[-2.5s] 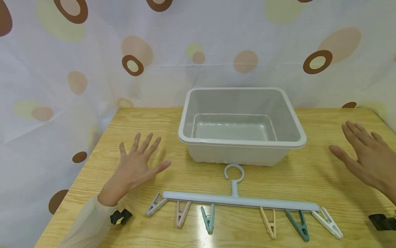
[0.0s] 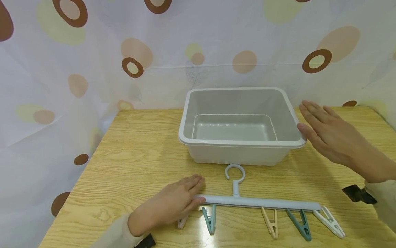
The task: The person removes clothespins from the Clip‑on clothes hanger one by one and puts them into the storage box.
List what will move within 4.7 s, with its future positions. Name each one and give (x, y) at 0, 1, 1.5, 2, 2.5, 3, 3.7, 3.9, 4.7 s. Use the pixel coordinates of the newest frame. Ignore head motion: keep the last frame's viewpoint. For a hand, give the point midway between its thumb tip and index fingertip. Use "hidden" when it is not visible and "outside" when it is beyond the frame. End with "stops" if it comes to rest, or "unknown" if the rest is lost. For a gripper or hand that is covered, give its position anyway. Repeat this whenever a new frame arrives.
pale blue clip-on clothes hanger: (236, 200) (236, 200) (236, 200) (236, 201) (237, 202) (238, 202) (242, 199) (244, 195) (237, 160)
white clothespin: (332, 223) (332, 223) (332, 223) (332, 223) (332, 223) (332, 222) (321, 225) (331, 219) (333, 180)
dark teal clothespin: (303, 227) (303, 227) (303, 227) (303, 227) (303, 227) (304, 225) (292, 218) (303, 212) (300, 179)
cream yellow clothespin: (272, 225) (272, 225) (272, 225) (272, 225) (272, 225) (273, 225) (266, 217) (272, 209) (269, 175)
left hand: (208, 187) (220, 195) (222, 196) (226, 196) (225, 198) (229, 199) (233, 195) (233, 189) (228, 157)

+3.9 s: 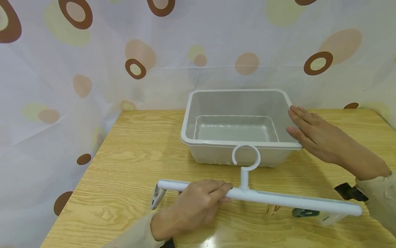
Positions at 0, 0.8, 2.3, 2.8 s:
pale blue clip-on clothes hanger: (245, 195) (239, 160) (232, 143) (232, 141)
white clothespin: (332, 219) (334, 180) (355, 153) (358, 156)
dark teal clothespin: (304, 213) (301, 180) (289, 155) (297, 156)
cream yellow clothespin: (273, 209) (271, 175) (262, 158) (266, 157)
left hand: (235, 190) (229, 157) (221, 143) (221, 142)

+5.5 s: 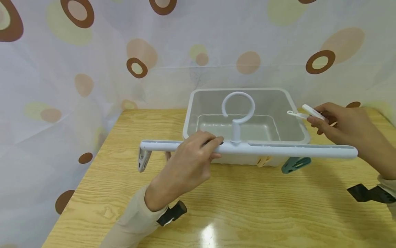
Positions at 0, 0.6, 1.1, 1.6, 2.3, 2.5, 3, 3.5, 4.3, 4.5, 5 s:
pale blue clip-on clothes hanger: (236, 148) (235, 149) (235, 149) (236, 149) (235, 148) (235, 149) (235, 149) (238, 146) (233, 140) stops
white clothespin: (308, 114) (298, 116) (284, 127) hidden hidden hidden hidden hidden hidden hidden hidden
dark teal clothespin: (295, 165) (292, 166) (291, 165) (291, 166) (292, 166) (292, 166) (292, 166) (296, 165) (290, 156) (294, 156) (294, 166)
right hand: (310, 119) (297, 120) (292, 119) (298, 119) (312, 120) (315, 122) (322, 129) (323, 145) (313, 162) (304, 162) (296, 169)

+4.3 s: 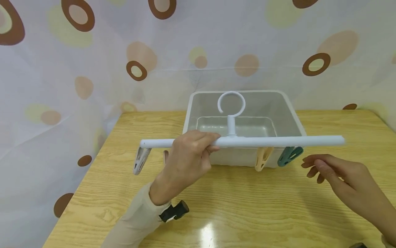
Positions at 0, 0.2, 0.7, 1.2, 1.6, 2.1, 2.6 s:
dark teal clothespin: (289, 156) (293, 156) (292, 166) (308, 163) (316, 157) stops
cream yellow clothespin: (263, 159) (266, 160) (265, 163) (267, 162) (262, 163) (267, 167) (265, 158)
left hand: (224, 141) (226, 141) (226, 142) (226, 143) (224, 143) (223, 149) (223, 138)
right hand: (310, 161) (302, 162) (295, 168) (300, 161) (308, 159) (314, 161) (307, 160)

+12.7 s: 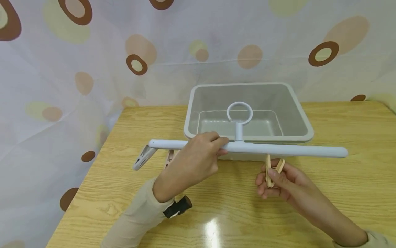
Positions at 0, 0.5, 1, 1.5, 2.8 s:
pale blue clip-on clothes hanger: (239, 147) (239, 142) (245, 140) (250, 138) (238, 143)
cream yellow clothespin: (273, 172) (281, 163) (293, 155) (298, 151) (299, 162)
left hand: (231, 147) (229, 141) (234, 137) (235, 137) (228, 143)
right hand: (267, 170) (281, 165) (295, 154) (296, 156) (295, 166)

